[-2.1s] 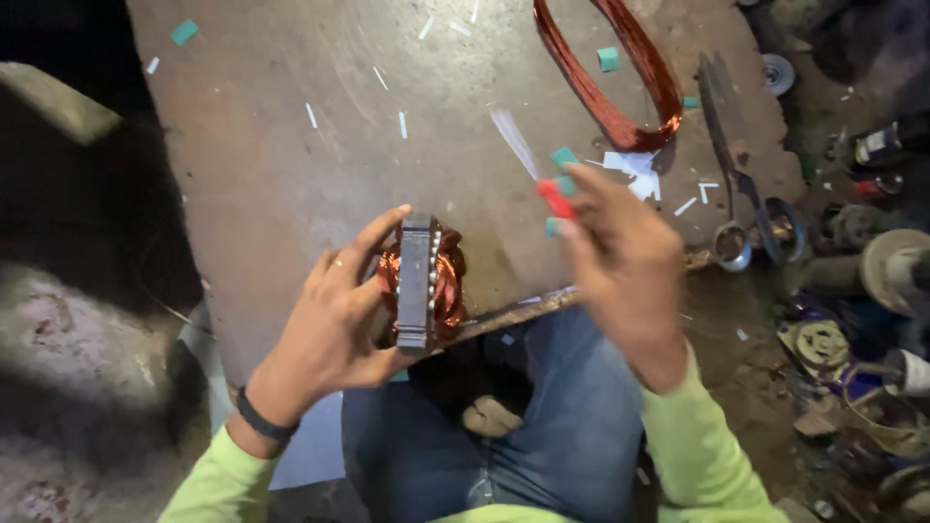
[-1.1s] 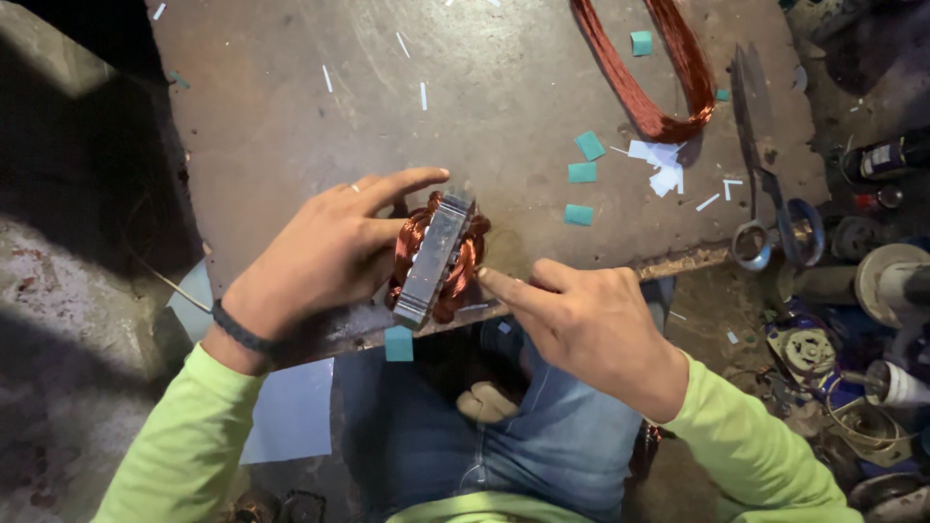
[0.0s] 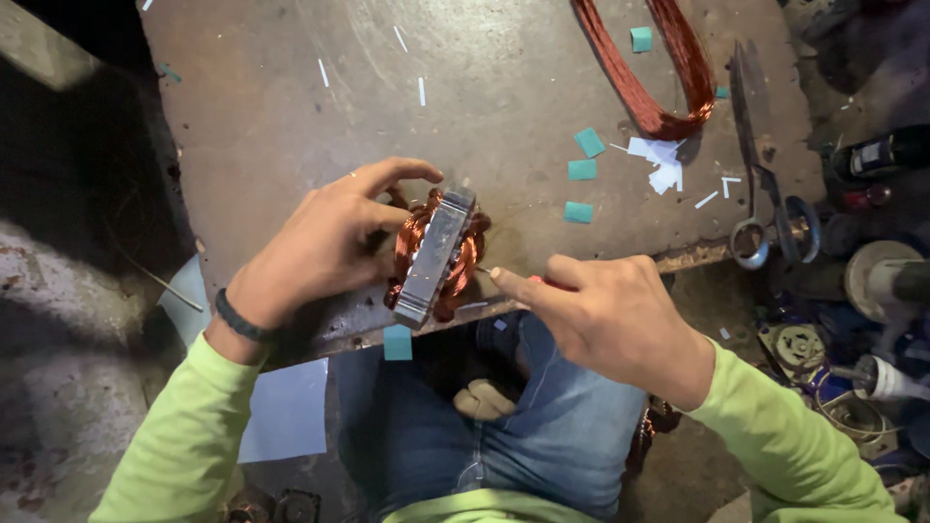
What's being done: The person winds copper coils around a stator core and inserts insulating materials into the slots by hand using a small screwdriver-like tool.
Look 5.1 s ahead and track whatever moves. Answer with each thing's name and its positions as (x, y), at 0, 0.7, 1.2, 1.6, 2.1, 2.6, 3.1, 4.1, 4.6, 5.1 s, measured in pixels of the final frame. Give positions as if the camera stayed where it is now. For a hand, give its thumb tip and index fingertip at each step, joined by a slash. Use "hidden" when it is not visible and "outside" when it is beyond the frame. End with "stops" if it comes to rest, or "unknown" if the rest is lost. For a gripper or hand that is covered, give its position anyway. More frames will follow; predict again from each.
stator core with copper windings: (436, 256) (443, 249) (449, 253) (444, 258) (449, 258) (458, 262) (450, 256) (452, 266) (453, 267) (450, 260)
red-handled screwdriver: (529, 280) (534, 283) (531, 281) (592, 271) (570, 163) stops
left hand: (404, 265)/(432, 232) (415, 258)/(424, 214) (410, 255)/(425, 223) (404, 270)/(428, 228) (411, 259)/(426, 236) (415, 257)/(416, 250) (412, 266)/(421, 251) (425, 257)/(446, 240) (402, 270)/(415, 257) (418, 266)/(427, 251)
right hand: (540, 306)/(499, 271) (545, 301)/(502, 277) (538, 300)/(502, 273) (589, 284)/(565, 245) (482, 273)/(488, 270) (511, 297)/(498, 285) (486, 284)/(481, 265) (491, 276)/(497, 276) (488, 283)/(495, 276) (510, 272)/(509, 256)

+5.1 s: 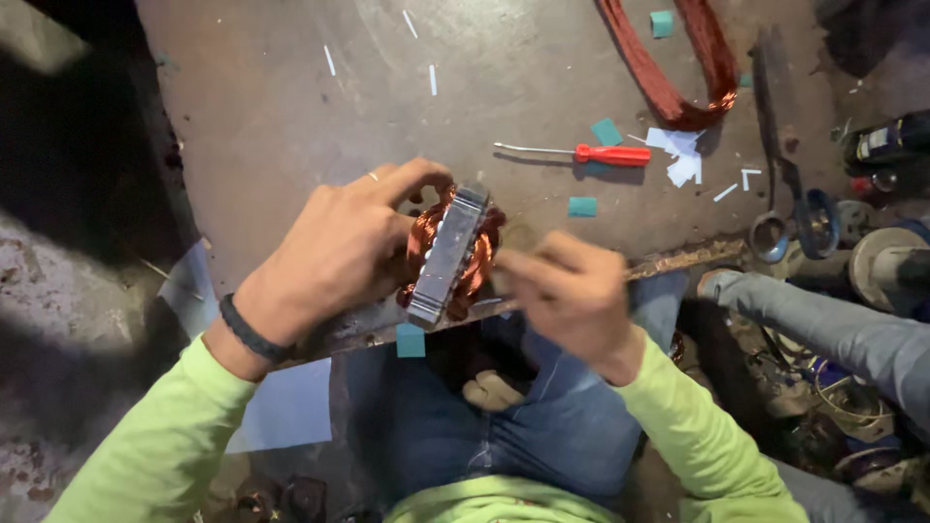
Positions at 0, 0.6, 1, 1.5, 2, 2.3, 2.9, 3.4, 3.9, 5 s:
red-handled screwdriver: (574, 153) (651, 227) (548, 281) (541, 287) (534, 294) (533, 294) (519, 284) (537, 303) (522, 286) (527, 291)
left hand: (418, 260)/(427, 245) (406, 296)/(449, 210) (397, 280)/(450, 220) (394, 253)/(440, 231) (412, 243)/(433, 233) (412, 247)/(407, 235) (422, 247)/(435, 231) (412, 231)/(406, 233) (407, 233)/(410, 237) (419, 229)/(420, 223)
right hand: (511, 265)/(511, 249) (659, 219)/(649, 192) (544, 298)/(521, 258) (518, 299)/(510, 281) (537, 313)/(507, 280) (537, 316)/(506, 283) (529, 314)/(508, 289) (539, 321)/(506, 286) (526, 312)/(495, 273) (537, 310)/(495, 271)

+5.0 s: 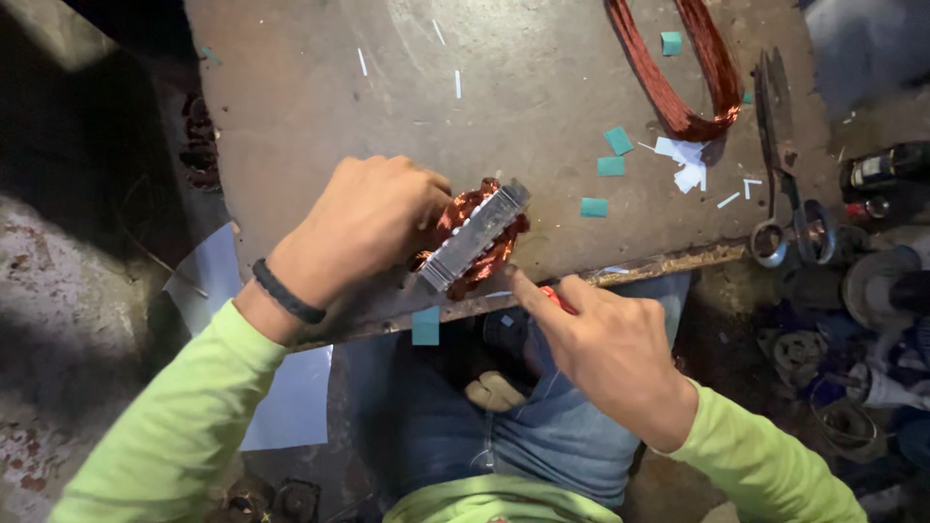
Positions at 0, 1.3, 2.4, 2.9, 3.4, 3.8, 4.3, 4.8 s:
stator core with copper windings: (472, 237) (467, 238) (470, 242) (484, 252) (479, 236) (475, 241) (476, 245) (481, 249)
red-handled screwdriver: (542, 289) (532, 290) (541, 194) stops
left hand: (439, 223)/(440, 219) (430, 298)/(429, 256) (429, 308)/(444, 248) (426, 302)/(452, 237) (427, 302)/(445, 244) (436, 309)/(446, 253) (429, 309)/(442, 242) (432, 306)/(452, 237)
right hand: (550, 310)/(512, 268) (536, 308)/(508, 274) (482, 265)/(494, 260) (508, 295)/(505, 291) (507, 289)/(507, 286) (494, 260)/(526, 166) (478, 267)/(493, 183) (473, 278)/(486, 182)

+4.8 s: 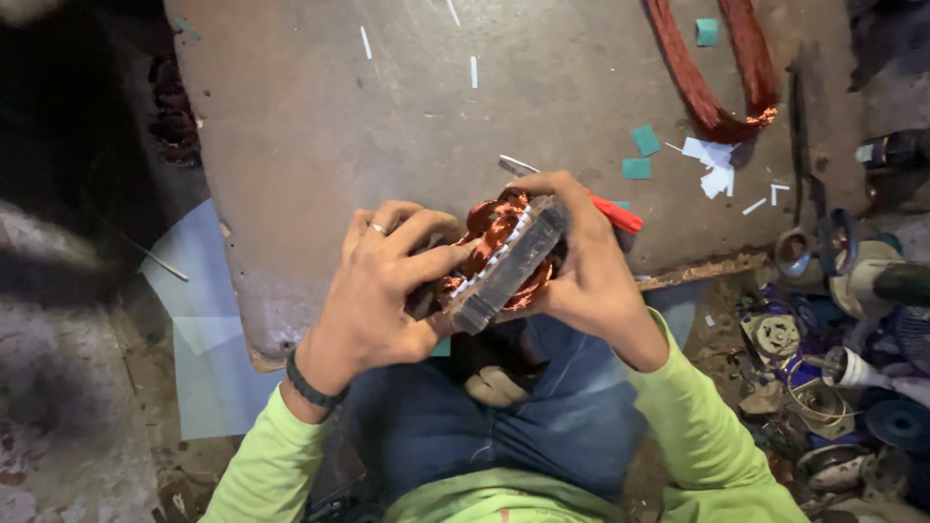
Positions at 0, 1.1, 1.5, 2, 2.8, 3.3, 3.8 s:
stator core with copper windings: (507, 261) (484, 252) (491, 254) (488, 254) (499, 260) stops
right hand: (498, 292)/(515, 190) (558, 412)/(561, 389) (580, 377)/(595, 362) (514, 288)/(514, 270) (514, 284)/(525, 275) (522, 289)/(521, 273) (521, 281)/(519, 268)

